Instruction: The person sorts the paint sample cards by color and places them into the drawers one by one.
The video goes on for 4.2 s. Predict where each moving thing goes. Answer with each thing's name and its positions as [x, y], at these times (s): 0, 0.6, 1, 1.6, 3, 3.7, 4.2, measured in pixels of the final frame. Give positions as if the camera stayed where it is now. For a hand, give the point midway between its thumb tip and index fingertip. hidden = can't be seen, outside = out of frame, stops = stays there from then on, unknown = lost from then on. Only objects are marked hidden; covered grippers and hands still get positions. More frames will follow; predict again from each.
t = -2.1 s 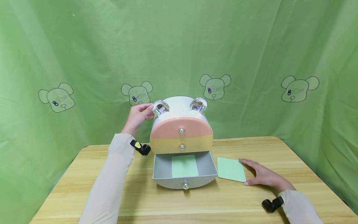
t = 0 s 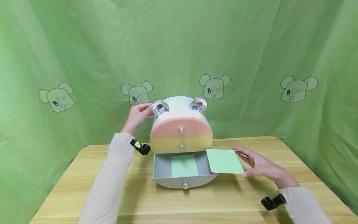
light green paint sample card: [224, 161] [201, 163] [198, 166] [182, 165] stops
gray drawer with pearl knob: [185, 174] [185, 174] [185, 174] [185, 174] [185, 175] [184, 172] [183, 164]
right hand: [245, 158] [221, 160] [218, 160] [217, 161] [194, 185] [195, 182] [194, 172]

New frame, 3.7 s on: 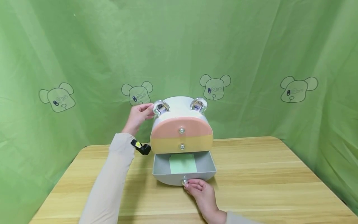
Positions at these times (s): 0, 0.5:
gray drawer with pearl knob: [184, 172] [184, 164]
right hand: [195, 182] [194, 172]

